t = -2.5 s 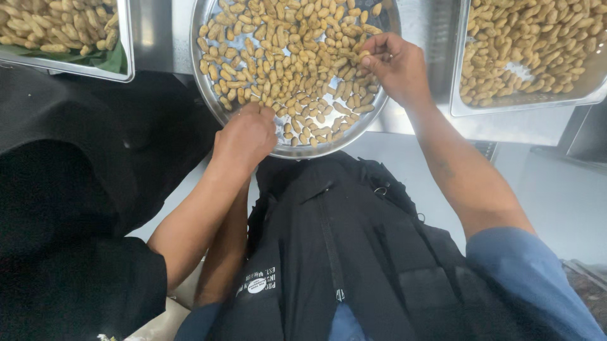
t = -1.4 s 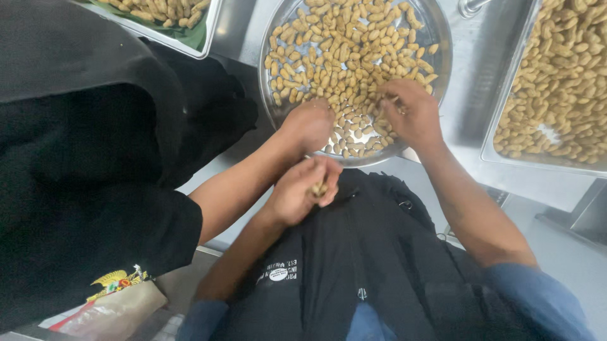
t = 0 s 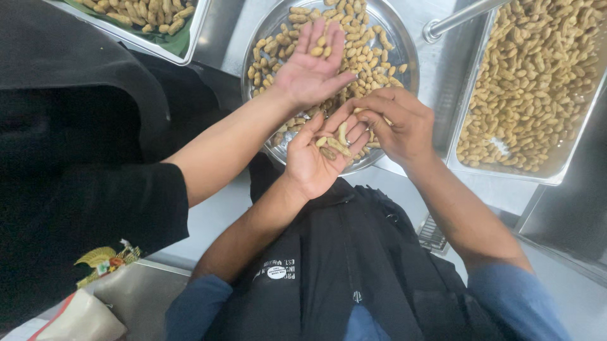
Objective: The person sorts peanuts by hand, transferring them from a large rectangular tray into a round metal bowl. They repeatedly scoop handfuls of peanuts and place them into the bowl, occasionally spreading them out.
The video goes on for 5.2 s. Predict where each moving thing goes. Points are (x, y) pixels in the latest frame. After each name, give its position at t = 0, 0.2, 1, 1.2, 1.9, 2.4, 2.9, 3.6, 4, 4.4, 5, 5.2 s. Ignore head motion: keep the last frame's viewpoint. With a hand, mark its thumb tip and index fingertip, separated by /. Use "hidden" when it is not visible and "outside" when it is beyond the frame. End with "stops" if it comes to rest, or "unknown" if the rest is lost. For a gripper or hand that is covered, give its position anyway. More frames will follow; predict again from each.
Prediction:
round metal tray: (330, 81) (330, 81) (330, 81) (330, 81) (330, 81) (330, 81) (330, 81) (361, 101) (366, 106) (359, 103) stops
small bunch of blemished peanuts: (335, 144) (339, 140) (396, 90) (403, 84) (425, 56) (443, 34) stops
left hand: (317, 114)/(356, 105) (321, 110)/(359, 100) (384, 109)/(400, 118) (386, 63)/(395, 71) outside (380, 28)/(388, 9) (381, 125)/(373, 89) (319, 182)/(320, 167) (314, 174)/(307, 162) (318, 164)/(318, 153) (302, 159)/(308, 156) (300, 175)/(289, 164)
right hand: (358, 114)/(358, 101) (357, 124)/(357, 107) (400, 133)/(408, 122) (436, 116)/(443, 103) (430, 161)/(432, 152) (414, 149)/(413, 139) (379, 137)/(377, 129) (423, 44)/(432, 34) (331, 100)/(333, 90) (337, 98)/(335, 88) (327, 86)/(325, 77) (315, 80)/(311, 71)

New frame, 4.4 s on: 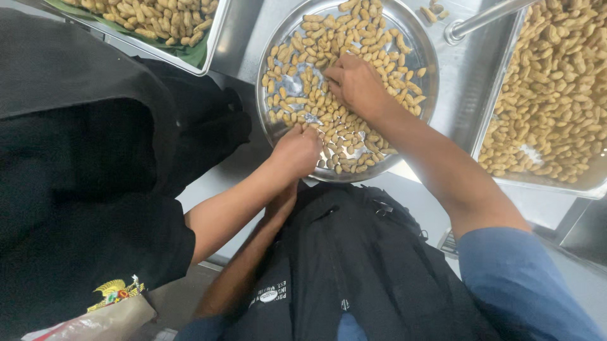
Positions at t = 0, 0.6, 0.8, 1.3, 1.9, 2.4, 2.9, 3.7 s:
round metal tray: (347, 88) (352, 88) (350, 90) (347, 90) (331, 85) (329, 81) (325, 78) (324, 80)
left hand: (313, 152)/(314, 141) (296, 148)/(303, 145) (294, 164)/(285, 153) (294, 163)/(289, 152) (288, 159)/(283, 156) (287, 153)/(286, 143) stops
right hand: (331, 84)/(328, 74) (319, 72)/(316, 62) (307, 66)/(303, 56) (337, 59)/(330, 60) outside (361, 131)/(382, 85) (390, 97)/(391, 84) (396, 70)/(404, 64)

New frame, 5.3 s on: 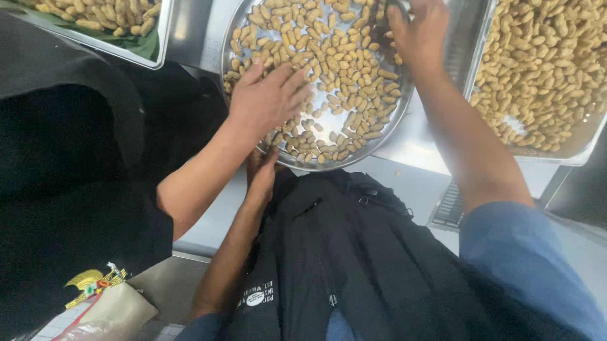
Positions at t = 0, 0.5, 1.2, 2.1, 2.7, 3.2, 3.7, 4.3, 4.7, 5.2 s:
round metal tray: (318, 72) (317, 69) (296, 96) outside outside outside outside outside outside outside
left hand: (276, 151)/(269, 138) (275, 153)/(274, 141) (254, 184)/(253, 166) (34, 2)/outside (104, 6)/outside outside outside outside outside (96, 26)/(100, 17)

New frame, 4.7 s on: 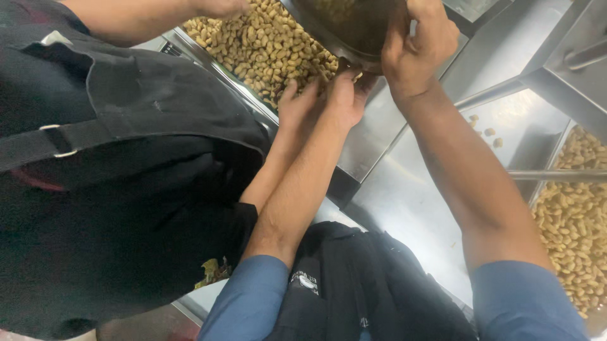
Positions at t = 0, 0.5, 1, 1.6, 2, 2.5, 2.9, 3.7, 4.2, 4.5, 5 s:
round metal tray: (346, 14) (363, 76) (398, 170) (406, 192) (421, 192) (497, 197) stops
double handful of peanuts: hidden hidden hidden hidden hidden hidden hidden outside outside (592, 203) (519, 195)
left hand: (359, 67)/(361, 54) (348, 128)/(350, 121) (320, 206)/(320, 197) (333, 213)/(328, 211) (345, 214)/(334, 207) (440, 210)/(431, 188) (584, 177)/(587, 149) outside outside (536, 192)/(530, 187) (440, 178)/(442, 170)
right hand: (402, 5)/(405, 5) (458, 151)/(458, 174) (463, 222)/(468, 228) (461, 228)/(466, 232) (525, 278)/(518, 275) outside outside outside outside (555, 197)/(544, 189) (491, 189)/(490, 177)

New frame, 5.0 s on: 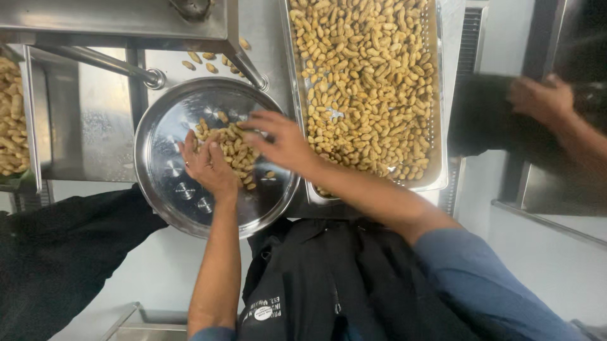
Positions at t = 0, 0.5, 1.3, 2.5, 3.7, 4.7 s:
double handful of peanuts: hidden hidden hidden hidden (369, 88) (146, 131)
left hand: (217, 147)/(217, 137) (356, 67)/(343, 39) (375, 90)/(375, 82) (287, 141)/(280, 121) (360, 78)/(367, 72) (146, 132)/(146, 125)
right hand: (253, 140)/(252, 127) (394, 76)/(402, 63) (394, 89)/(391, 79) (375, 42)/(380, 28) (380, 78)/(378, 66) (145, 126)/(137, 116)

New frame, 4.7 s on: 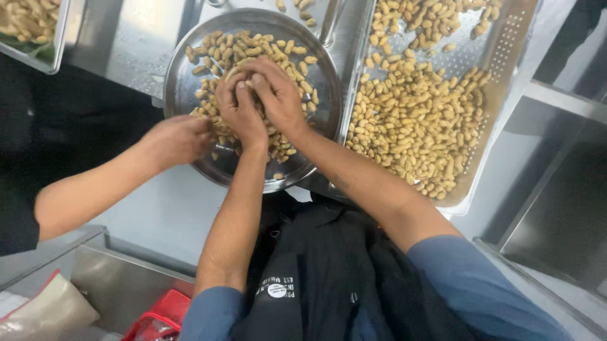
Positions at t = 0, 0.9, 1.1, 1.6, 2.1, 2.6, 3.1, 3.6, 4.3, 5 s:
round metal tray: (253, 100) (253, 100) (253, 100) (284, 104) (297, 110) (302, 111) (292, 116) stops
small handful of peanuts: hidden (436, 81) (453, 94) hidden hidden hidden hidden hidden hidden hidden
left hand: (244, 83)/(244, 75) (288, 147)/(294, 138) (283, 177)/(288, 169) (252, 188)/(253, 178) (267, 191)/(273, 188) (271, 192)/(276, 191) (282, 182)/(282, 161) (269, 174)/(266, 164) (274, 171)/(274, 163) (291, 170)/(295, 162)
right hand: (257, 77)/(251, 64) (418, 85)/(424, 73) (434, 97)/(439, 85) (280, 130)/(273, 93) (290, 166)/(279, 136) (297, 157)/(288, 127) (313, 144)/(308, 118) (283, 166)/(280, 152) (331, 136)/(335, 128) (319, 76)/(321, 65)

